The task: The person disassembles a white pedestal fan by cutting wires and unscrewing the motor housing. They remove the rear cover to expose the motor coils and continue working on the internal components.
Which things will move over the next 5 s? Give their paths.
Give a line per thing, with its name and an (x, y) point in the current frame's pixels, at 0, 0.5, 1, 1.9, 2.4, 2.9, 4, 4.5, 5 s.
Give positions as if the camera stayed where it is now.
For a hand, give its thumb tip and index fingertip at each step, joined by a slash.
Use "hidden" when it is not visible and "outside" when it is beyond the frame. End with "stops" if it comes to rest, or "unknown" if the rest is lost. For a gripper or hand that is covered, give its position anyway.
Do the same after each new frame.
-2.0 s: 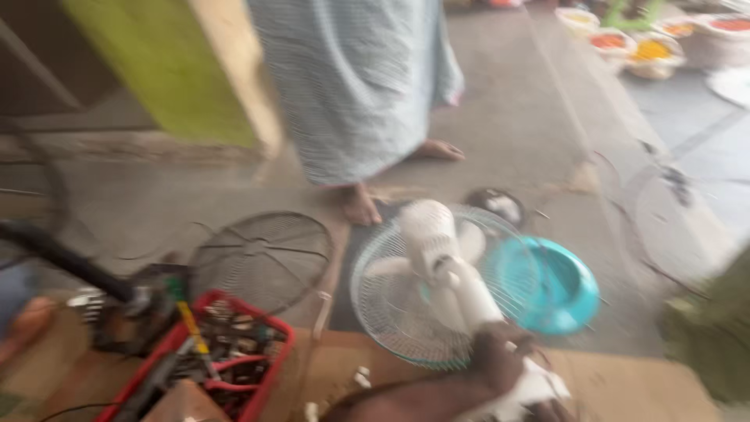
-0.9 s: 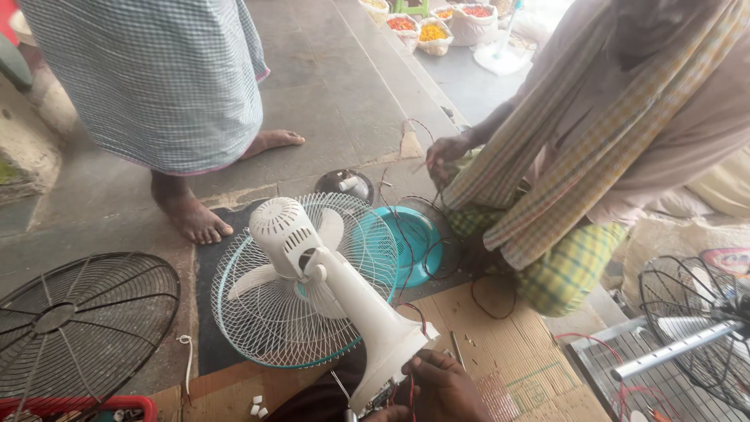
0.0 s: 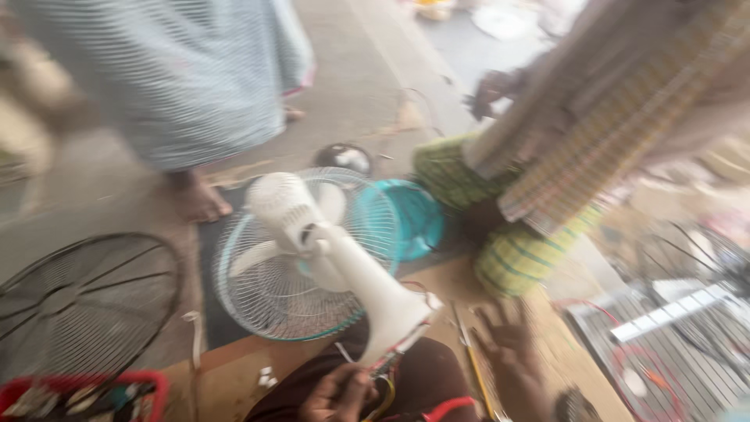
red-handled pliers: (445, 409) (445, 409) (445, 409) (445, 409) (445, 409) (445, 409) outside (520, 371) (447, 347)
red and black twisted wire: (412, 293) (408, 330) (414, 325) (412, 334) (423, 328) (418, 327) (421, 340) (421, 305) (418, 308)
left hand: (364, 377)/(361, 368) (331, 380)/(334, 364) (357, 386)/(357, 370) (376, 396)/(377, 381) (369, 368)/(382, 366) (353, 351)/(357, 357) (353, 361)/(361, 358) (373, 351)/(379, 349) (399, 342)/(403, 345)
right hand: (502, 334)/(509, 303) (528, 343)/(533, 318) (535, 350)/(533, 319) (586, 349)/(519, 312) (588, 354)/(522, 315) (516, 351)/(478, 344) outside outside/(532, 418) (464, 401)/(454, 371)

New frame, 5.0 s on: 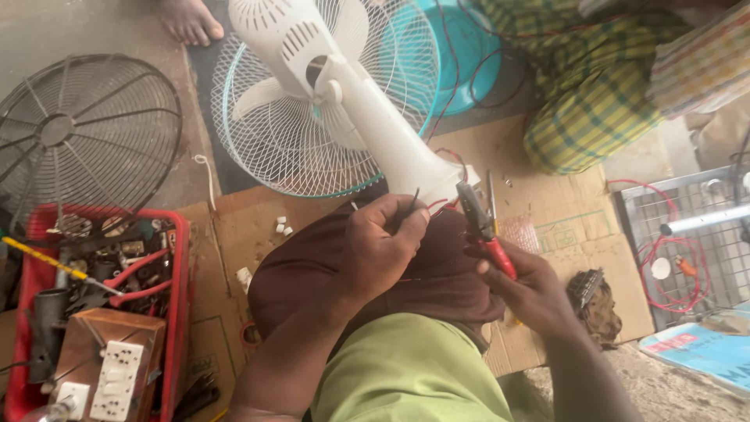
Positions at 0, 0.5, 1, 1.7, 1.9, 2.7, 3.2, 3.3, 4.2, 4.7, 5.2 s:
red-handled pliers: (486, 234) (468, 233) (472, 234) (465, 259) (466, 238) (480, 219) (476, 230) (468, 243) (511, 251) (511, 235) (481, 266)
red and black twisted wire: (451, 176) (459, 166) (463, 167) (467, 169) (469, 170) (451, 109) (445, 117) (447, 117) (471, 111) (461, 122) (455, 132)
left hand: (424, 212)/(428, 214) (447, 211)/(444, 210) (448, 213)/(447, 215) (443, 218)/(438, 239) (438, 208)/(441, 222) (429, 186)/(451, 179) (445, 205)/(435, 218) (444, 215)/(427, 230) (459, 186)/(472, 166) (471, 227)/(474, 222) (455, 249)/(446, 254)
right hand: (483, 268)/(477, 239) (462, 267)/(455, 241) (459, 269)/(455, 252) (478, 261)/(462, 272) (476, 257)/(460, 257) (459, 240)/(459, 216) (473, 254)/(480, 246) (480, 270)/(473, 269) (515, 271)/(502, 268) (494, 261)/(500, 241) (485, 296)/(476, 289)

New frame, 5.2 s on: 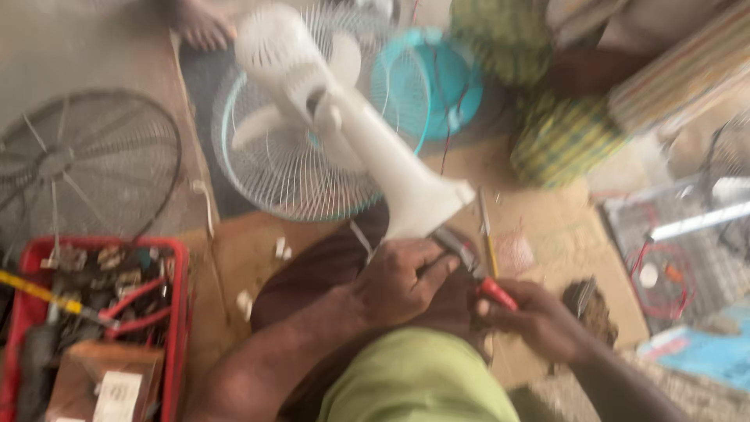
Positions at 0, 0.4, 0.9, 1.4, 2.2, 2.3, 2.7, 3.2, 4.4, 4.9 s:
red-handled pliers: (480, 275) (458, 310) (488, 268) (582, 221) (484, 237) (483, 241) (482, 242) (472, 248) (481, 249) (479, 291)
red and black twisted wire: (446, 152) (435, 164) (435, 157) (436, 158) (442, 158) (440, 159) (431, 159) (431, 158) (444, 154) (448, 159)
left hand: (454, 262)/(445, 268) (434, 285)/(427, 299) (464, 261)/(425, 262) (450, 254)/(453, 218) (442, 238)/(453, 230) (443, 236)/(449, 230) (440, 226)/(436, 222) (446, 229)/(442, 222) (457, 235)/(453, 238) (450, 267)/(439, 282)
right hand: (484, 309)/(474, 302) (489, 326)/(477, 352) (490, 282)/(471, 271) (549, 255)/(537, 232) (482, 284)/(469, 270) (479, 285)/(464, 266) (474, 288)/(461, 261) (469, 286)/(459, 266) (484, 291)/(462, 280) (503, 340)/(485, 333)

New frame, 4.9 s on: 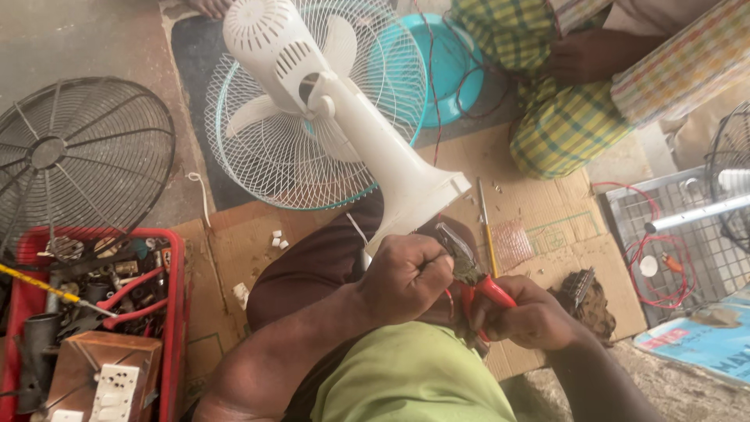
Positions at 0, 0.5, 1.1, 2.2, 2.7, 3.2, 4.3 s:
white table fan with teal-rimmed grille: (328, 108) (328, 108) (328, 108) (332, 106) (301, 116) (227, 145) (227, 174)
red-handled pliers: (476, 281) (493, 246) (550, 281) (533, 295) stops
red and black twisted wire: (437, 143) (439, 153) (438, 154) (478, 106) (497, 153) stops
left hand: (446, 257)/(435, 273) (488, 262)/(449, 243) (512, 304)/(509, 196) (421, 260)/(390, 197) (292, 249)/(297, 210) (102, 280)/(106, 236) (106, 245)/(89, 226)
right hand: (499, 331)/(481, 324) (486, 290)/(472, 276) (525, 284)/(543, 296) (610, 260)/(614, 249) (427, 203)/(393, 207) (510, 229)/(508, 224) (514, 300)/(530, 302)

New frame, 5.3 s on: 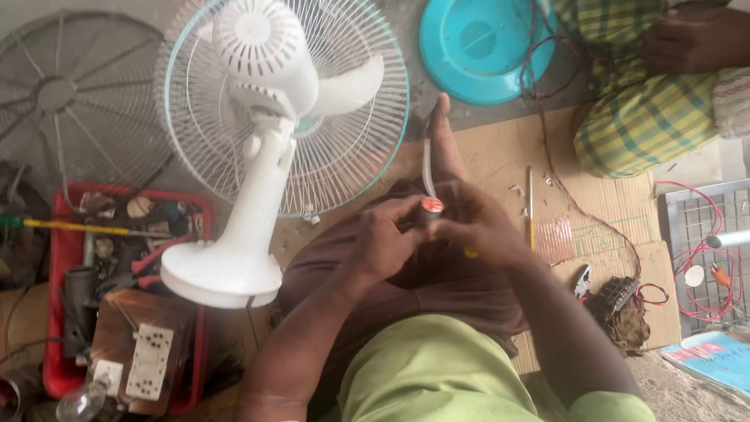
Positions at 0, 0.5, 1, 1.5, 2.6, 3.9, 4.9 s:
round black fan motor: outside outside outside outside outside (452, 212) (455, 206)
small yellow-handled screwdriver: (471, 251) (531, 247) (580, 243) (540, 162) (547, 87) hidden hidden
small cylindrical capacitor with white lead: (431, 209) (494, 226) (544, 240) stops
left hand: (431, 230)/(430, 201) (430, 170)/(403, 165) (445, 206)/(406, 201) (467, 246)/(440, 244) (416, 63)/(421, 75) (438, 224)/(442, 226) (446, 222)/(446, 224)
right hand: (441, 220)/(435, 199) (535, 229)/(541, 222) (568, 218)/(567, 209) (526, 150)/(522, 142) (572, 21)/(536, 41) (468, 158)/(494, 182) (460, 184)/(430, 165)

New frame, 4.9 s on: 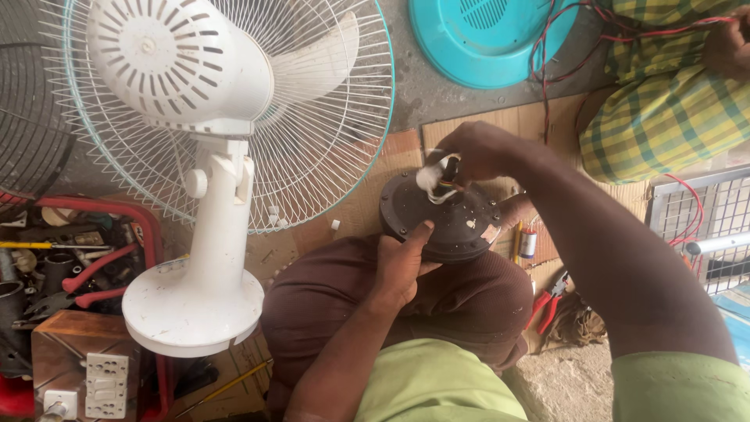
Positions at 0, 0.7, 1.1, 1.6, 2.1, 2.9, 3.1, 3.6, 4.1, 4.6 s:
round black fan motor: (441, 211) (435, 212) (439, 208) (437, 208) (437, 208) (431, 209) stops
small yellow-handled screwdriver: hidden (498, 142) (497, 181) (454, 207) (449, 204) (448, 200) (449, 201) (445, 191) (448, 187) (441, 187)
left hand: (429, 224)/(428, 220) (405, 216)/(377, 196) (424, 201)/(410, 173) (415, 197)/(406, 183) (423, 189)/(412, 186) (415, 184)/(410, 184) (414, 184)/(410, 183) (416, 183)/(410, 184) (417, 182)/(410, 181) (413, 187)/(407, 183)
right hand: (449, 193)/(415, 165) (494, 154)/(485, 127) (501, 194)/(499, 181) (466, 220)/(467, 205) (459, 215)/(462, 201) (457, 211)/(459, 197) (457, 209)/(458, 195) (447, 192)/(455, 197) (446, 191)/(454, 183) (442, 186)/(453, 179)

